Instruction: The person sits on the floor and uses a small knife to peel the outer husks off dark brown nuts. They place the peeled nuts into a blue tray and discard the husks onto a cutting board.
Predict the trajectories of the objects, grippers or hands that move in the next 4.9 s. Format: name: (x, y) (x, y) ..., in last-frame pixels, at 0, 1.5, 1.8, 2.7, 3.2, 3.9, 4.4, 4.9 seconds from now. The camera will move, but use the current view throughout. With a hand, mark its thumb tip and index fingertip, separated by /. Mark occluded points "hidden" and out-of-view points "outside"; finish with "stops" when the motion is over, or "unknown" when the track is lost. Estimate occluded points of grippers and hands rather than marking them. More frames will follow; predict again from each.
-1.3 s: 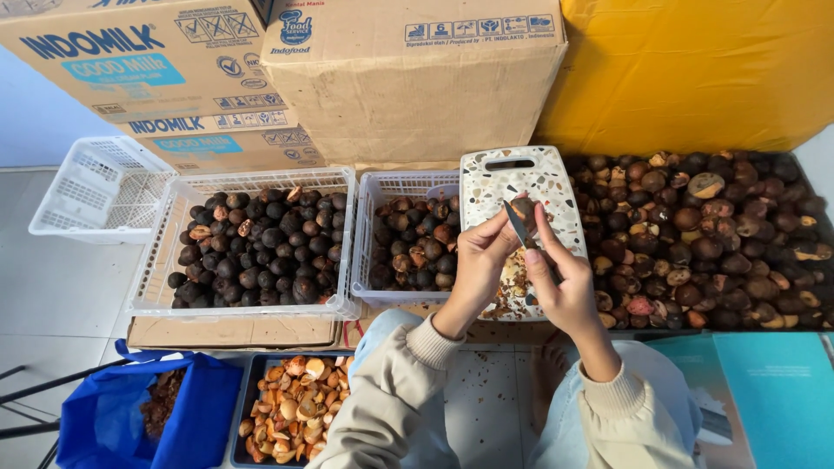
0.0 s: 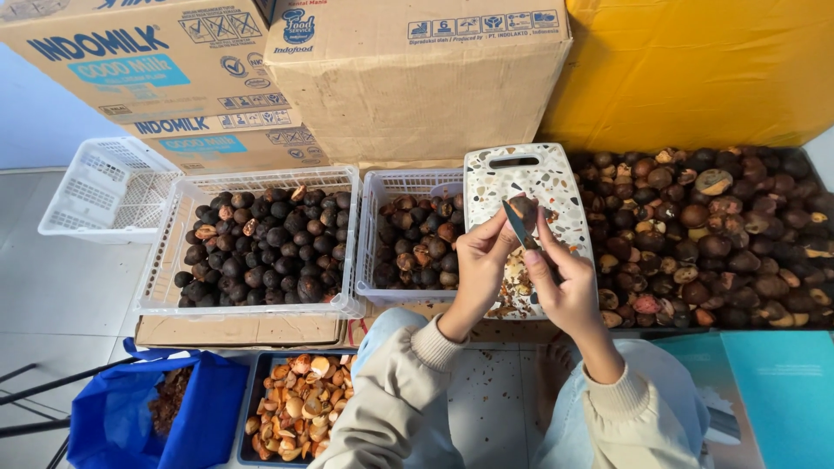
small teal-handled knife: (530, 244) (542, 238) (527, 241) (555, 217) (537, 245) (532, 244) (545, 236) (534, 245)
right hand: (534, 253)/(538, 212) (544, 243)/(544, 199) (527, 258)/(533, 208) (555, 235)/(548, 204) (538, 258)/(538, 209) (535, 257)/(537, 211) (551, 242)/(539, 203) (539, 257)/(536, 211)

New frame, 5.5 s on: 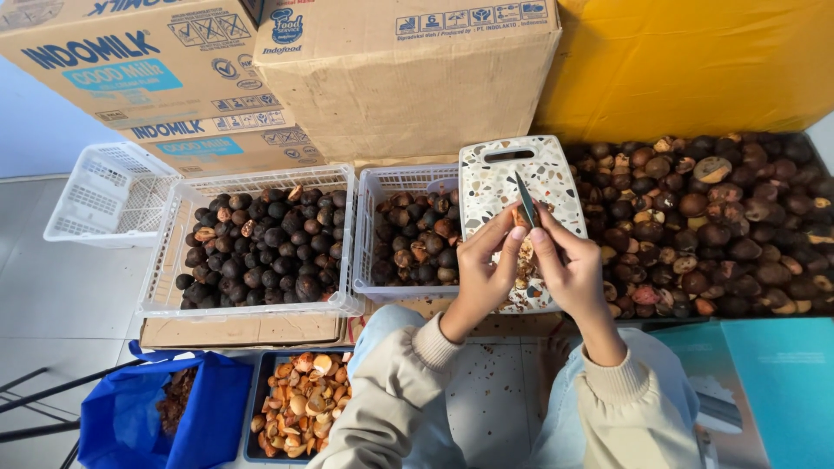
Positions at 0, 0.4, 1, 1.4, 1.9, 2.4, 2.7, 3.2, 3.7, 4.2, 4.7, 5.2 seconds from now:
small teal-handled knife: (534, 219) (526, 234) (532, 219) (529, 235) (528, 236) (526, 235) (530, 224) (521, 232) (530, 220) (524, 227) (524, 228) (536, 242)
right hand: (536, 235)/(529, 204) (529, 247)/(526, 204) (535, 235)/(521, 216) (532, 247)/(526, 207) (531, 245)/(522, 204) (529, 249)/(520, 212) (534, 240)/(518, 217) (525, 245)/(521, 206) (534, 232)/(521, 207) (531, 240)/(521, 207) (529, 244)/(522, 209) (536, 230)/(509, 232)

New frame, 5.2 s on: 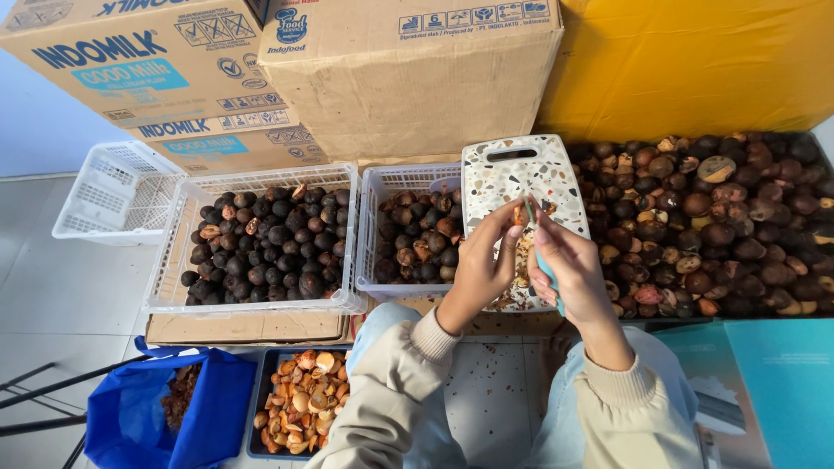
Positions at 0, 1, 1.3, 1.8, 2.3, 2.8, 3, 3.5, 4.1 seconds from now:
small teal-handled knife: (540, 241) (526, 225) (533, 229) (568, 222) (589, 213) (595, 206) (586, 207) (594, 204) (585, 223)
dark brown nut with orange flesh: (523, 215) (524, 215) (522, 215) (516, 210) (522, 211) (531, 219) (507, 203) (549, 217) (535, 228)
left hand: (519, 224)/(524, 196) (518, 225)/(524, 203) (508, 213)/(528, 196) (507, 212)/(511, 194) (516, 216)/(522, 196) (527, 222)/(534, 205) (495, 210)/(497, 192) (526, 220)/(529, 226) (530, 228)/(547, 220)
right hand: (540, 230)/(513, 231) (528, 241)/(525, 210) (536, 243)/(535, 203) (546, 221)/(542, 209) (559, 206)/(552, 202) (566, 202)/(557, 209) (561, 211)/(555, 204) (561, 206)/(555, 204) (553, 226)/(552, 211)

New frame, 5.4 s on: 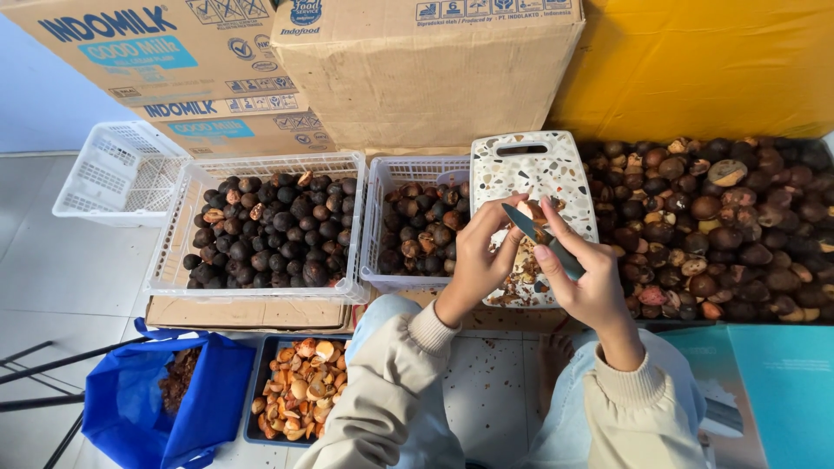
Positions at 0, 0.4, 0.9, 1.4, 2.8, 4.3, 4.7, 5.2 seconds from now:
small teal-handled knife: (543, 238) (543, 236) (539, 221) (539, 233) (541, 242) (598, 208) (595, 205) (582, 213)
left hand: (525, 223)/(525, 199) (526, 222)/(523, 194) (525, 222)/(519, 194) (525, 224)/(522, 194) (510, 215)/(510, 188) (511, 201)/(518, 181) (514, 201)/(521, 187) (523, 204)/(528, 189)
right hand: (542, 248)/(542, 205) (546, 245)/(541, 208) (545, 236)/(539, 204) (546, 248)/(536, 212) (541, 229)/(525, 214) (571, 203)/(574, 217) (571, 205)/(574, 219) (554, 215)/(554, 196)

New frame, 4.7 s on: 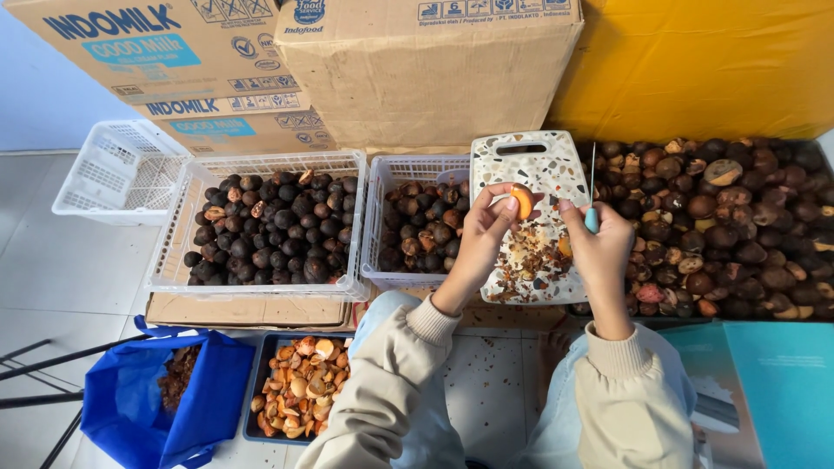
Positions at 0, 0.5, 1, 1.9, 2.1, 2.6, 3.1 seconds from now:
small teal-handled knife: (592, 206) (579, 213) (554, 221) (544, 219) (540, 229) (542, 233) (535, 232)
left hand: (512, 201)/(519, 188) (520, 204)/(525, 189) (529, 212)/(528, 192) (528, 217)/(525, 190) (527, 222)/(524, 191) (529, 225)/(528, 194) (521, 221)/(519, 192)
right hand: (568, 205)/(571, 219) (551, 215)/(552, 196) (560, 219)/(544, 191) (550, 231)/(543, 193) (546, 237)/(541, 196) (548, 244)/(542, 201) (538, 244)/(539, 199)

